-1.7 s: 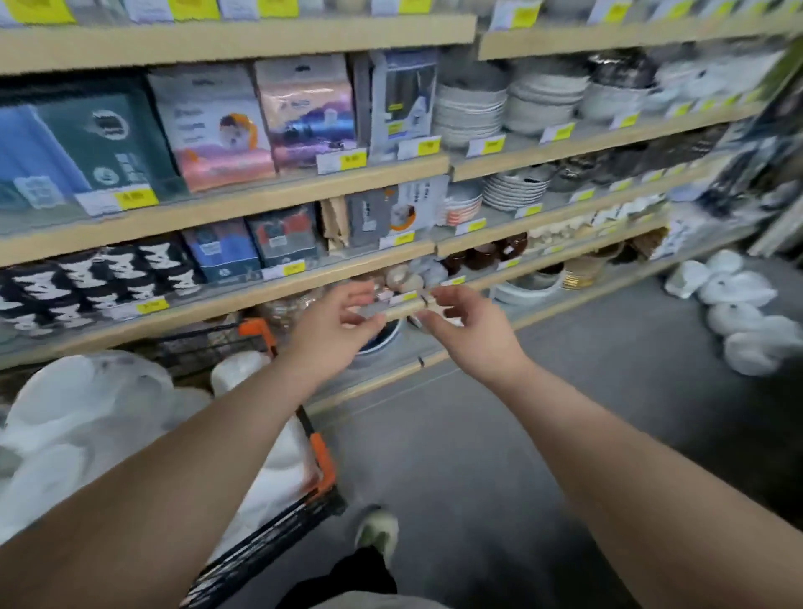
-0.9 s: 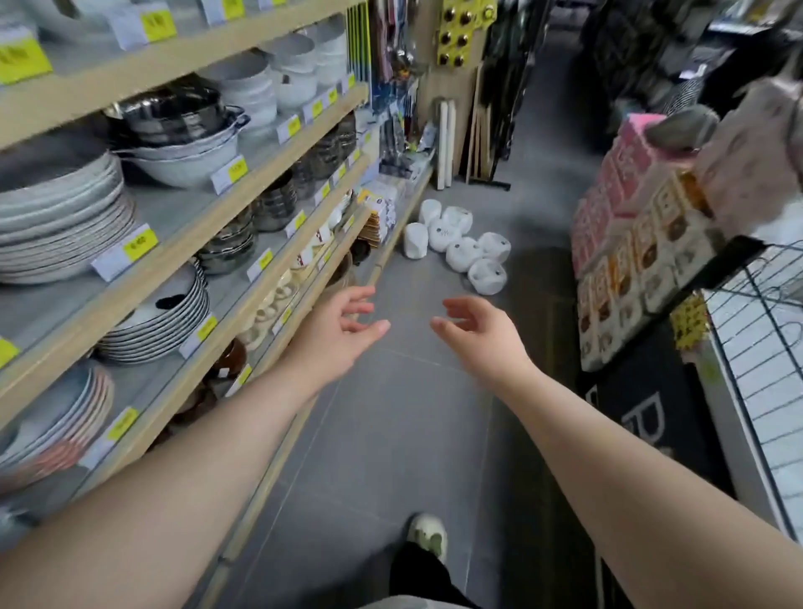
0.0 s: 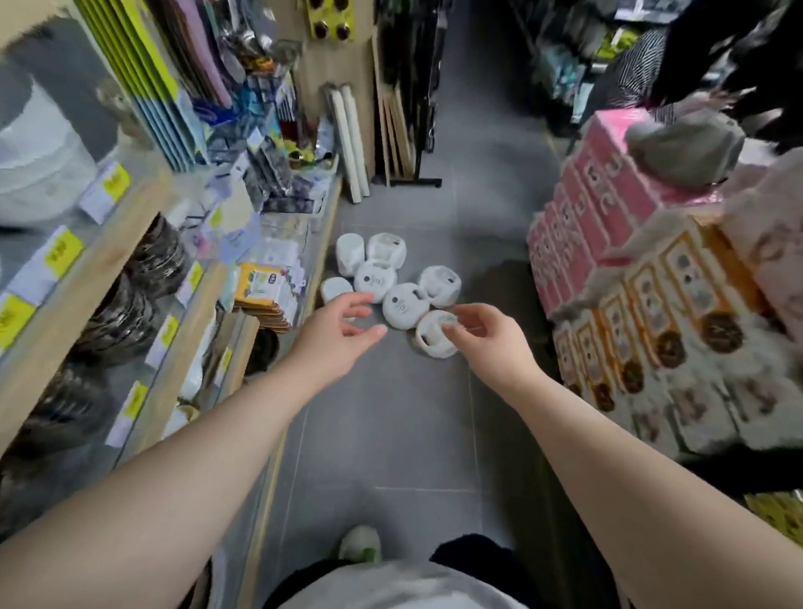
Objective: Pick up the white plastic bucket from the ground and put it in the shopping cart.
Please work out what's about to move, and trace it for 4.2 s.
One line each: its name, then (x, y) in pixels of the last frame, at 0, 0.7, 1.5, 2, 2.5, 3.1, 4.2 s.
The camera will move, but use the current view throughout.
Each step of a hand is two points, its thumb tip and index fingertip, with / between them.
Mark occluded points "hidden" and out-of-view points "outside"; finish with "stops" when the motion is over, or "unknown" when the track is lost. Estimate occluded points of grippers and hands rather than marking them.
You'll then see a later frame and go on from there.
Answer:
white plastic detergent bucket: (435, 334) (435, 334) (441, 333) (441, 321) (417, 226) (296, 172) outside
left hand: (382, 327)/(374, 294) (441, 251)/(431, 243) (442, 328)/(422, 321) (441, 319)/(416, 305) (418, 219)/(382, 200) (295, 161)/(232, 143) outside
right hand: (444, 320)/(452, 306) (473, 240)/(475, 239) (440, 320)/(446, 310) (440, 307)/(445, 300) (420, 205)/(429, 194) (292, 137)/(290, 119) outside

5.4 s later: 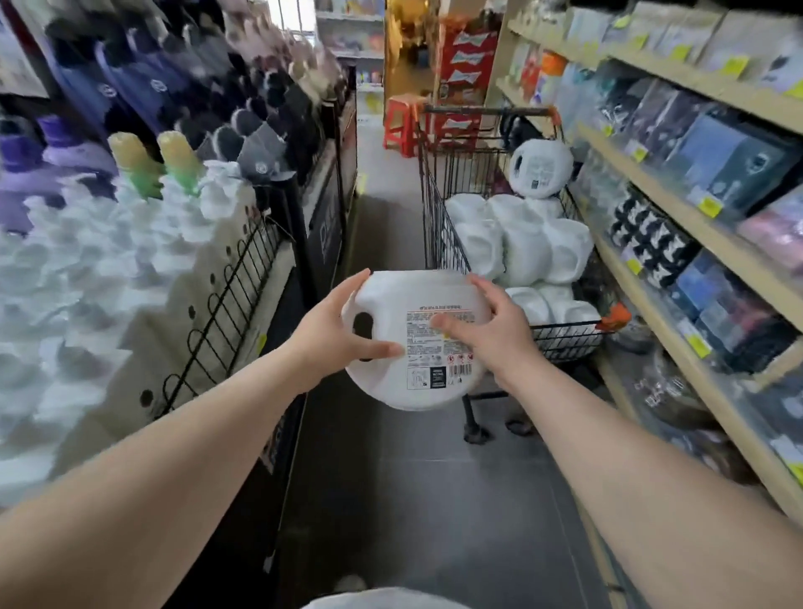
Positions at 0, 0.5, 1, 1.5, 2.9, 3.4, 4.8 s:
white plastic detergent bucket: (417, 339) (443, 177) (484, 117) (500, 102) hidden hidden hidden
left hand: (402, 349)/(369, 266) (433, 209)/(422, 161) (476, 160)/(477, 127) (494, 169)/(512, 141) (599, 267)/(628, 268) outside unknown
right hand: (429, 317)/(466, 269) (455, 197)/(483, 174) (489, 147)/(522, 137) (506, 164)/(547, 155) (613, 282)/(634, 294) outside unknown

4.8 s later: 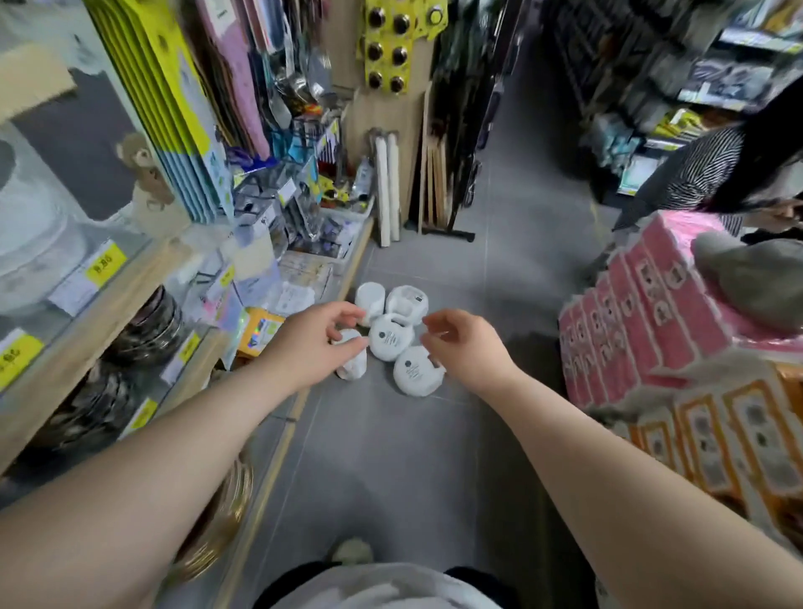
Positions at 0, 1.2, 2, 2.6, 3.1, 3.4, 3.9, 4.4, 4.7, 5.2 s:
white plastic detergent bucket: (350, 355) (350, 355) (347, 340) (346, 245) (330, 209) (323, 246) (277, 590) hidden hidden hidden
left hand: (368, 339)/(368, 314) (363, 348)/(344, 344) (363, 345)/(333, 328) (366, 245)/(319, 218) (368, 208)/(304, 177) (377, 222)/(301, 208) (370, 512)/outside unknown
right hand: (425, 335)/(422, 322) (360, 328)/(358, 323) (346, 332)/(347, 317) (346, 221)/(350, 205) (334, 183)/(316, 164) (323, 219)/(279, 196) (291, 583)/(142, 579) unknown

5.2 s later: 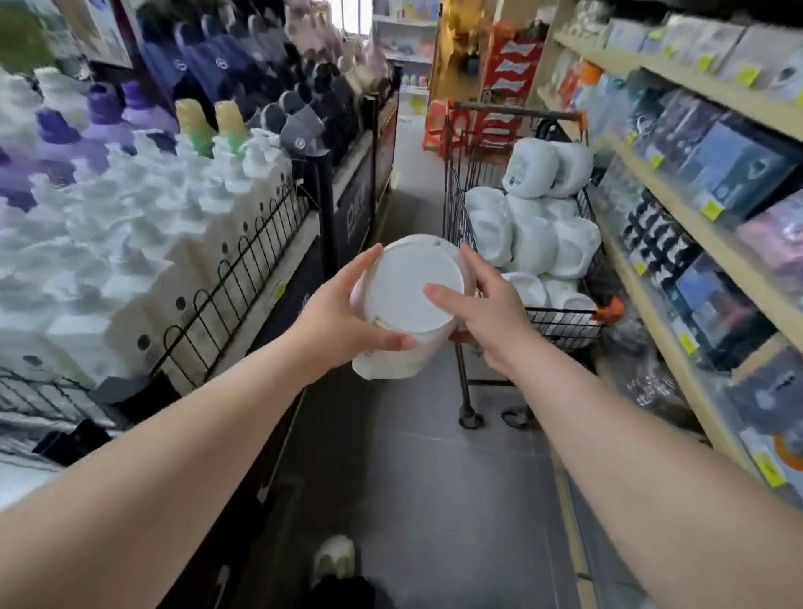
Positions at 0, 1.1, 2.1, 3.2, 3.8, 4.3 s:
white plastic detergent bucket: (409, 303) (473, 140) (490, 150) hidden hidden hidden
left hand: (412, 341)/(382, 242) (467, 143)/(472, 114) (482, 139)/(502, 129) (661, 323)/(691, 323) outside unknown
right hand: (426, 282)/(460, 239) (482, 126)/(503, 126) (501, 136)/(521, 154) (655, 340)/(671, 360) outside unknown

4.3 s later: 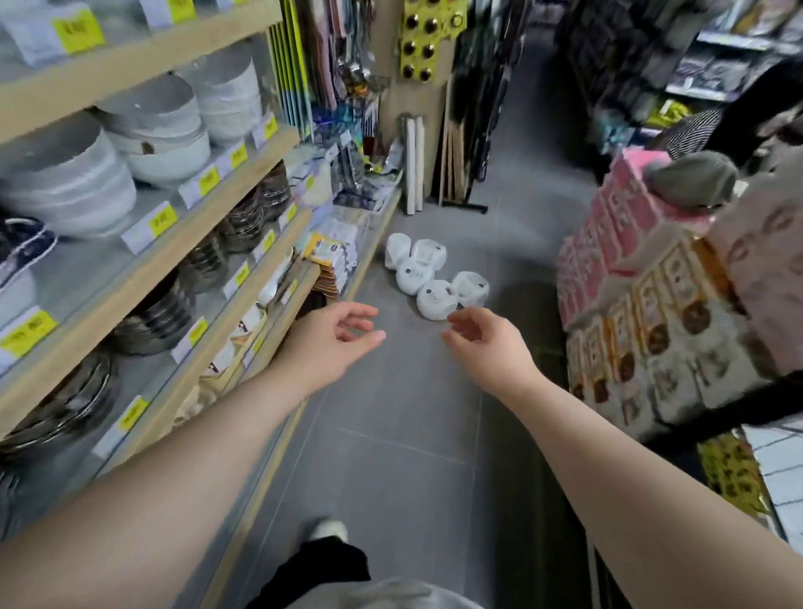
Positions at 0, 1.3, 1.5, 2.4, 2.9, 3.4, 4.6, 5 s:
white plastic detergent bucket: (437, 300) (437, 300) (437, 300) (437, 291) (427, 200) (396, 134) (382, 459) outside
left hand: (382, 334)/(378, 312) (441, 224)/(437, 221) (431, 262)/(426, 260) (438, 293)/(420, 278) (429, 202)/(404, 181) (399, 145)/(360, 115) (429, 446)/(377, 593) unknown
right hand: (445, 329)/(447, 319) (466, 226)/(466, 227) (454, 258)/(456, 259) (436, 281)/(449, 273) (431, 187)/(441, 178) (400, 120)/(398, 110) (377, 436)/(232, 462) unknown

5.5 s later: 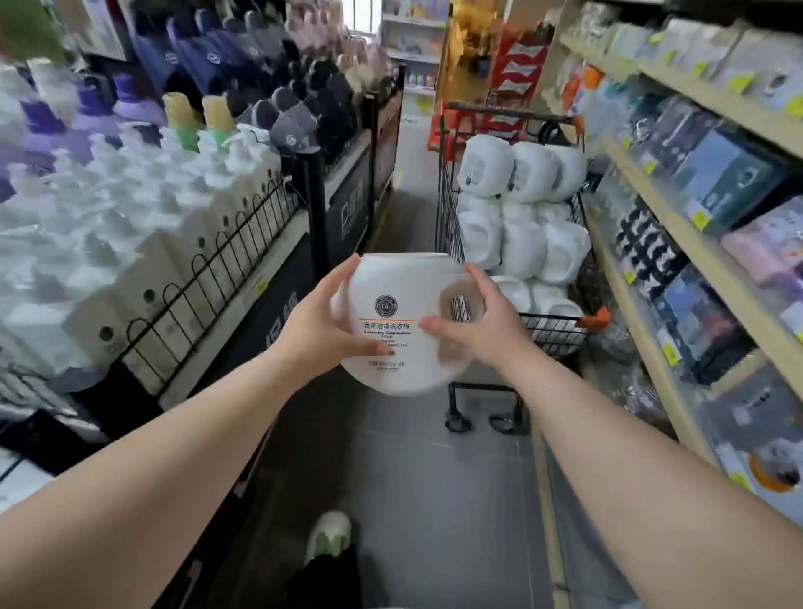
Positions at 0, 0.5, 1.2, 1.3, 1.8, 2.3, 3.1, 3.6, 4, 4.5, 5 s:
white plastic detergent bucket: (405, 323) (421, 175) (532, 148) (547, 149) (584, 164) (569, 153) (561, 149) hidden hidden hidden hidden
left hand: (390, 350)/(359, 253) (406, 193)/(400, 134) (517, 168)/(528, 132) (534, 169)/(548, 139) (563, 196)/(590, 166) (563, 174)/(578, 162) (636, 267)/(687, 261) outside unknown
right hand: (422, 321)/(466, 258) (423, 166)/(466, 155) (536, 159)/(577, 149) (551, 164)/(595, 157) (575, 194)/(626, 181) (571, 181)/(616, 178) (648, 282)/(691, 309) outside unknown

